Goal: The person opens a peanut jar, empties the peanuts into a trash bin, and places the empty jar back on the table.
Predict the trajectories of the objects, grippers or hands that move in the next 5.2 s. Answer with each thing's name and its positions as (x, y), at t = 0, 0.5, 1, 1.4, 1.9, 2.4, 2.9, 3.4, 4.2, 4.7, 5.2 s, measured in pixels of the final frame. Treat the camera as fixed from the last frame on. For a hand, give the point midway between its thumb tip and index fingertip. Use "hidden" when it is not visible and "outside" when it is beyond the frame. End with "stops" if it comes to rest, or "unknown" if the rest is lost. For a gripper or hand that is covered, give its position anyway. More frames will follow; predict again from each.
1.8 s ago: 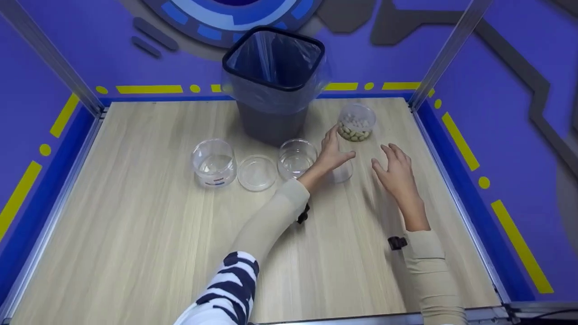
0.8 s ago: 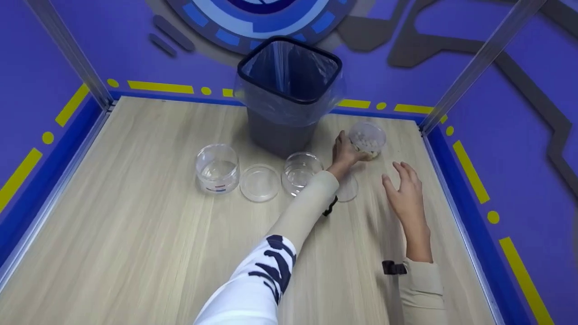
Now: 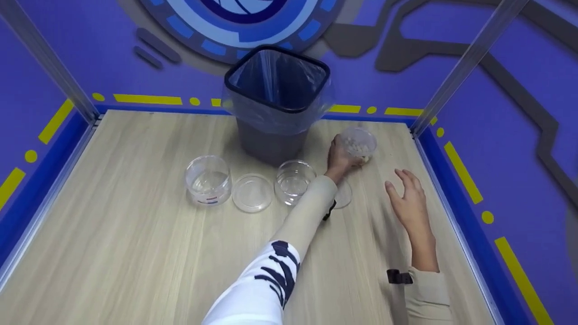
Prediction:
clear plastic jar: (358, 146) (354, 143) (347, 149) (330, 163) (309, 166) (294, 174) (287, 174) (287, 170) (284, 164) (286, 161) (294, 159)
translucent round plastic lid: (359, 140) (357, 135) (350, 142) (335, 158) (319, 163) (308, 172) (303, 171) (301, 168) (298, 162) (302, 159) (310, 155)
peanuts: (357, 152) (353, 150) (345, 156) (325, 170) (301, 174) (289, 182) (288, 184) (286, 176) hidden hidden (292, 170)
left hand: (356, 152) (356, 148) (345, 153) (329, 168) (313, 172) (302, 180) (298, 181) (295, 173) (293, 167) (297, 164) (303, 165)
right hand: (395, 180) (392, 174) (383, 164) (372, 162) (343, 162) (311, 164) (304, 164) (300, 165) (297, 159) (298, 158) (306, 159)

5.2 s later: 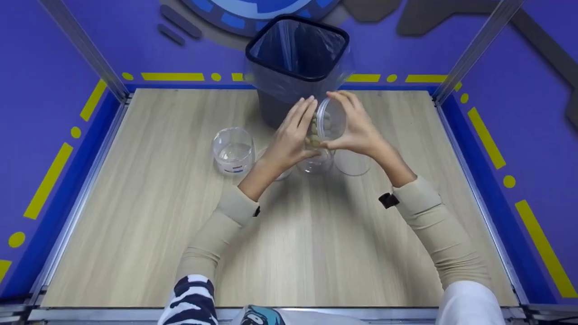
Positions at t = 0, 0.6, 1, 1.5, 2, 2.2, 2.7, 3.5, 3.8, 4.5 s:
clear plastic jar: (315, 125) (310, 124) (308, 119) (312, 119) (302, 118) (305, 119) stops
translucent round plastic lid: (331, 121) (325, 123) (323, 117) (329, 112) (317, 116) (320, 116) (325, 116) stops
peanuts: (313, 136) (310, 134) (308, 129) (306, 129) (303, 128) (305, 130) (308, 133) stops
left hand: (323, 132) (322, 127) (317, 119) (314, 113) (315, 116) (316, 120) (312, 119) (313, 123) stops
right hand: (326, 126) (321, 124) (318, 119) (325, 107) (311, 116) (314, 118) (322, 115) (325, 111) (320, 119) (320, 119)

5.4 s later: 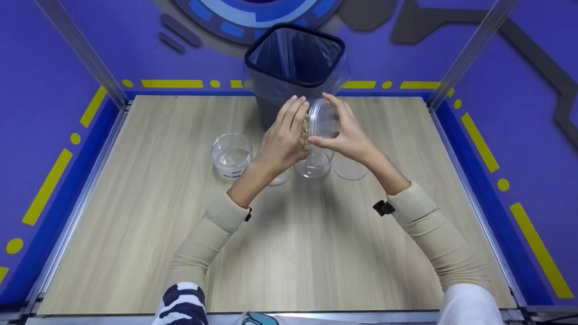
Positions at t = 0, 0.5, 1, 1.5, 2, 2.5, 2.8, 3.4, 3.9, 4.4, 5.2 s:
clear plastic jar: (304, 127) (304, 128) (305, 130) (304, 129) (303, 128) (292, 129) (290, 129) (290, 131) (292, 134) (291, 136) (266, 107)
translucent round plastic lid: (323, 125) (321, 124) (324, 125) (322, 124) (335, 120) (367, 130) (388, 138) (421, 152) (418, 163) (420, 165) (423, 167)
peanuts: (304, 137) (304, 138) (306, 141) (305, 141) (305, 141) (291, 139) (288, 139) (289, 141) (290, 145) (289, 146) (264, 117)
left hand: (309, 128) (310, 131) (312, 132) (311, 130) (307, 135) (294, 135) (290, 136) (290, 138) (292, 141) (290, 143) (266, 114)
right hand: (318, 122) (322, 115) (322, 120) (322, 119) (332, 119) (367, 130) (389, 138) (423, 150) (428, 164) (426, 170) (380, 132)

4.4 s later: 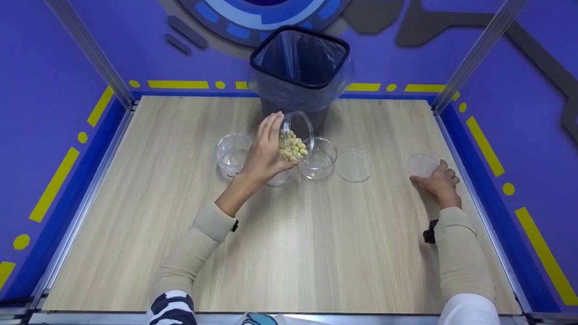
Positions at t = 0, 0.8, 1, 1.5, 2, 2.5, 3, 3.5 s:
clear plastic jar: (294, 137) (270, 109) (262, 91) (266, 55) (264, 52) (264, 50) (267, 45) (268, 24)
peanuts: (293, 147) (268, 119) (260, 103) (265, 69) (264, 65) (264, 65) (267, 58) (268, 42)
left hand: (293, 144) (270, 115) (263, 99) (268, 62) (267, 58) (266, 57) (270, 47) (271, 23)
right hand: (429, 173) (384, 135) (363, 119) (341, 79) (332, 79) stops

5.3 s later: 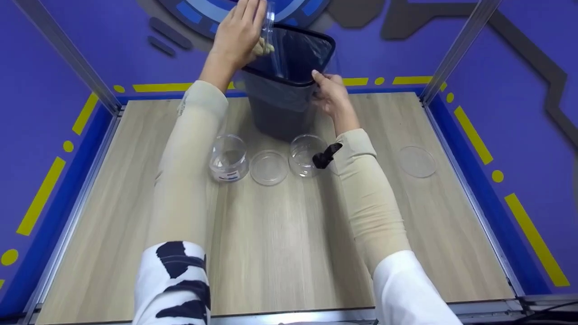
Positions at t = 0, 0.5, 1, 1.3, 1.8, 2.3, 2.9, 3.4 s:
peanuts: (262, 48) (264, 54) (267, 55) (265, 53) (271, 58) (262, 47) (262, 45) hidden

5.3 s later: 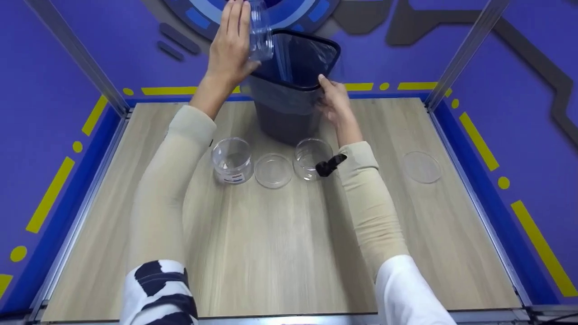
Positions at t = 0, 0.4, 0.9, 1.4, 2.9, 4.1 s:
clear plastic jar: (256, 32) (253, 54) (271, 109) (311, 141) (386, 172) (393, 166)
left hand: (260, 35) (255, 60) (270, 115) (310, 148) (384, 175) (390, 167)
right hand: (324, 82) (335, 95) (363, 139) (405, 153) (451, 162) (440, 155)

